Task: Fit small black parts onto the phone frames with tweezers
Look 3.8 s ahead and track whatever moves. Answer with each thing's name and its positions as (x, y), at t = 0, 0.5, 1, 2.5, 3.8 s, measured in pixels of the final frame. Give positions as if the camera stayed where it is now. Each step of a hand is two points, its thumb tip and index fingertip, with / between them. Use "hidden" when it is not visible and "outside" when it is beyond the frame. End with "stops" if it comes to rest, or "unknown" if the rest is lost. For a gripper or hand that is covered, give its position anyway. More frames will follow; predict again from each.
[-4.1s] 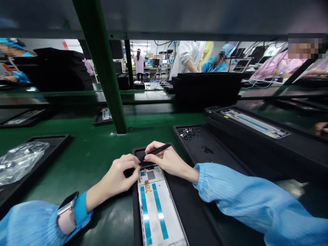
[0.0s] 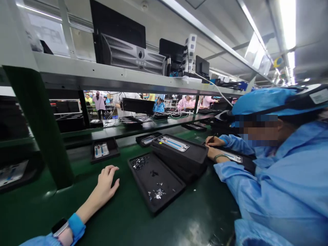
black tray with phone frame: (149, 139) (149, 139) (147, 140) (105, 192) (116, 245)
left hand: (117, 178)/(119, 171) (119, 181)/(122, 173) (114, 193)/(117, 184) (80, 171)/(85, 175) (96, 200)/(99, 193)
right hand: (201, 138)/(208, 144) (179, 144)/(178, 150) (135, 145)/(137, 143) (129, 221)/(128, 213) (148, 161)/(150, 159)

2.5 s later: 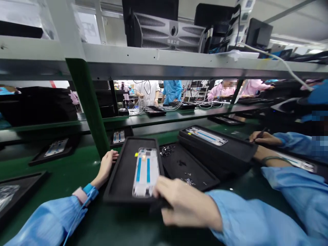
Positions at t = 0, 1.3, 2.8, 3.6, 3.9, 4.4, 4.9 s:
black tweezers: (160, 204) hidden (141, 176) (141, 173) (142, 173) (141, 177) (152, 178)
black tray with phone frame: (137, 169) (147, 214) (151, 221) stops
left hand: (115, 149)/(118, 153) (129, 174)/(130, 169) (135, 180)/(137, 184) (135, 180)/(136, 183) (135, 180)/(137, 183) (136, 182)/(138, 185) (139, 185)/(143, 185)
right hand: (159, 198)/(158, 191) (173, 149)/(174, 148) (139, 179)/(139, 180) (140, 176)/(138, 177) (140, 177)/(138, 178) (142, 180)/(138, 180) (150, 181)/(150, 185)

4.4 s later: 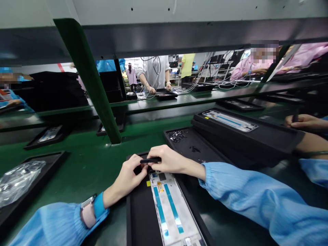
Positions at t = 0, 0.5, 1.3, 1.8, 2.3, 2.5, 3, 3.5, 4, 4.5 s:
black tweezers: (151, 161) (162, 162) (157, 170) (156, 170) (158, 167) (158, 167) (158, 166) (158, 154) (168, 152) (163, 154)
left hand: (146, 165)/(148, 168) (149, 168)/(153, 169) (150, 172)/(154, 170) (150, 173)/(156, 173) (154, 175)/(157, 176) (153, 173)/(158, 174) (153, 170)/(157, 173) (153, 175)/(156, 177) (147, 171)/(153, 175) (147, 170)/(154, 174)
right hand: (151, 164)/(148, 164) (160, 165)/(160, 169) (160, 173)/(158, 171) (159, 171)/(157, 172) (161, 171)/(158, 171) (161, 171)/(158, 171) (161, 170)/(159, 170) (160, 168)/(158, 169) (157, 149)/(159, 159) (155, 161)/(158, 161)

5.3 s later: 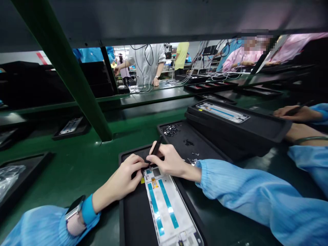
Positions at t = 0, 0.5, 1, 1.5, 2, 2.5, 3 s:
black tweezers: (155, 150) (185, 208) (168, 199) (158, 192) (144, 143) (136, 116) (175, 154)
black tray with phone frame: (156, 199) (155, 197) (147, 193) (134, 168) (133, 129) (128, 118) (127, 117)
left hand: (141, 168)/(151, 165) (132, 156)/(138, 151) (123, 145)/(125, 143) (116, 140)/(114, 135) (126, 145)/(125, 137) (127, 149)/(128, 139) (129, 150)/(132, 145)
right hand: (148, 157)/(151, 159) (177, 191)/(181, 202) (189, 237)/(183, 239) (166, 192)/(159, 188) (148, 142)/(147, 137) (138, 121)/(139, 117) (178, 154)/(173, 153)

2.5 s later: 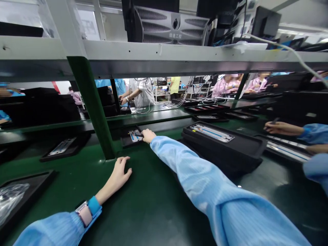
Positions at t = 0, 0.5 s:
black tweezers: (139, 135) (176, 172)
right hand: (141, 140)/(142, 136) (178, 172)/(174, 171)

